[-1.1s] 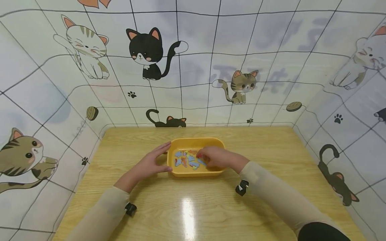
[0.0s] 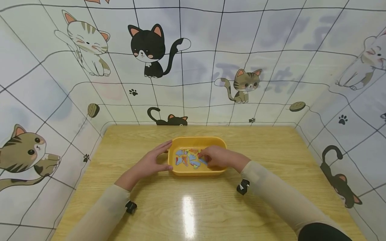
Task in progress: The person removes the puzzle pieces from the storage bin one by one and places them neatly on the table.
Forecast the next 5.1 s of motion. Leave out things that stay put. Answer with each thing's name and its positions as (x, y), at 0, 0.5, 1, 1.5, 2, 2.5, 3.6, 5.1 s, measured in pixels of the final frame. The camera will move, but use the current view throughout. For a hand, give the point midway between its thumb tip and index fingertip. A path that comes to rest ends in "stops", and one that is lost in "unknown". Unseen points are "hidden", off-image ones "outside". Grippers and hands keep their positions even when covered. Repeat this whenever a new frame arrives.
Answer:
light blue puzzle piece: (203, 161) (204, 158) (214, 145) (227, 140) (233, 144) (233, 149) hidden (232, 151)
right hand: (205, 162) (207, 159) (215, 147) (229, 141) (235, 144) (235, 149) (227, 143) (202, 156)

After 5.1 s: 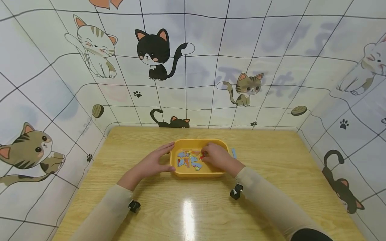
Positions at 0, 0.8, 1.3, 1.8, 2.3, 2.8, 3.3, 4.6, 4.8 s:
red patterned puzzle piece: (202, 157) (202, 155) (210, 153) (225, 148) (237, 148) (242, 151) (241, 153) stops
right hand: (204, 158) (203, 155) (211, 153) (226, 149) (238, 149) (243, 151) (243, 153) (241, 151) (239, 148)

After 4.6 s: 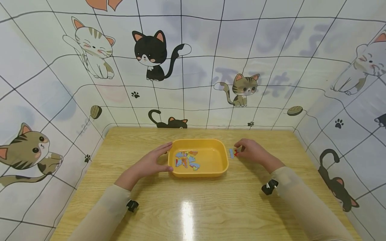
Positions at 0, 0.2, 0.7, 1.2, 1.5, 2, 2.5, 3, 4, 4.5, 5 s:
blue and green puzzle piece: (195, 165) (195, 165) (195, 165) (195, 165) (195, 165) (194, 165) (195, 165) (196, 165) (200, 159) (206, 153) (217, 148)
right hand: (238, 151) (236, 148) (223, 147) (206, 157) (200, 162) (195, 167) (195, 168) (196, 169) (200, 160) (206, 154) (216, 150)

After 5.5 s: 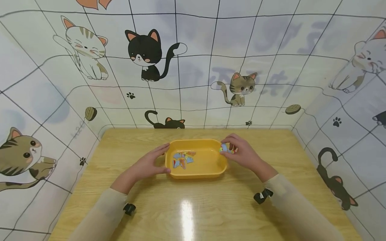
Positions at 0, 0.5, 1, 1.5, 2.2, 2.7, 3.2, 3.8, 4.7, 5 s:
blue and green puzzle piece: (224, 147) (237, 148) (243, 149) (244, 152) stops
right hand: (223, 149) (237, 150) (242, 150) (244, 152) (244, 153) (244, 153) (244, 153) (229, 147) (201, 152) (195, 153)

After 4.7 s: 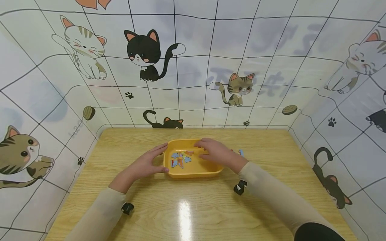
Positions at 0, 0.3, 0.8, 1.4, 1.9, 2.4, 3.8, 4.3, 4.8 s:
orange patterned puzzle piece: (189, 153) (189, 153) (190, 153) (189, 153) (189, 154) (189, 153) (208, 144) (219, 144) (232, 144)
right hand: (199, 152) (193, 152) (190, 155) (189, 156) (190, 156) (190, 156) (207, 146) (220, 146) (234, 145)

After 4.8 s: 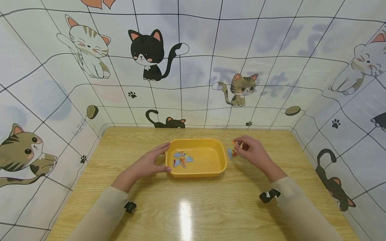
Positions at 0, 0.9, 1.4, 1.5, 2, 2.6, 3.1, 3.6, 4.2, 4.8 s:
orange patterned puzzle piece: (235, 144) (249, 150) (250, 153) stops
right hand: (236, 145) (251, 151) (251, 152) (251, 152) (250, 153) (250, 154) (250, 152) (240, 147) (220, 148) (198, 153)

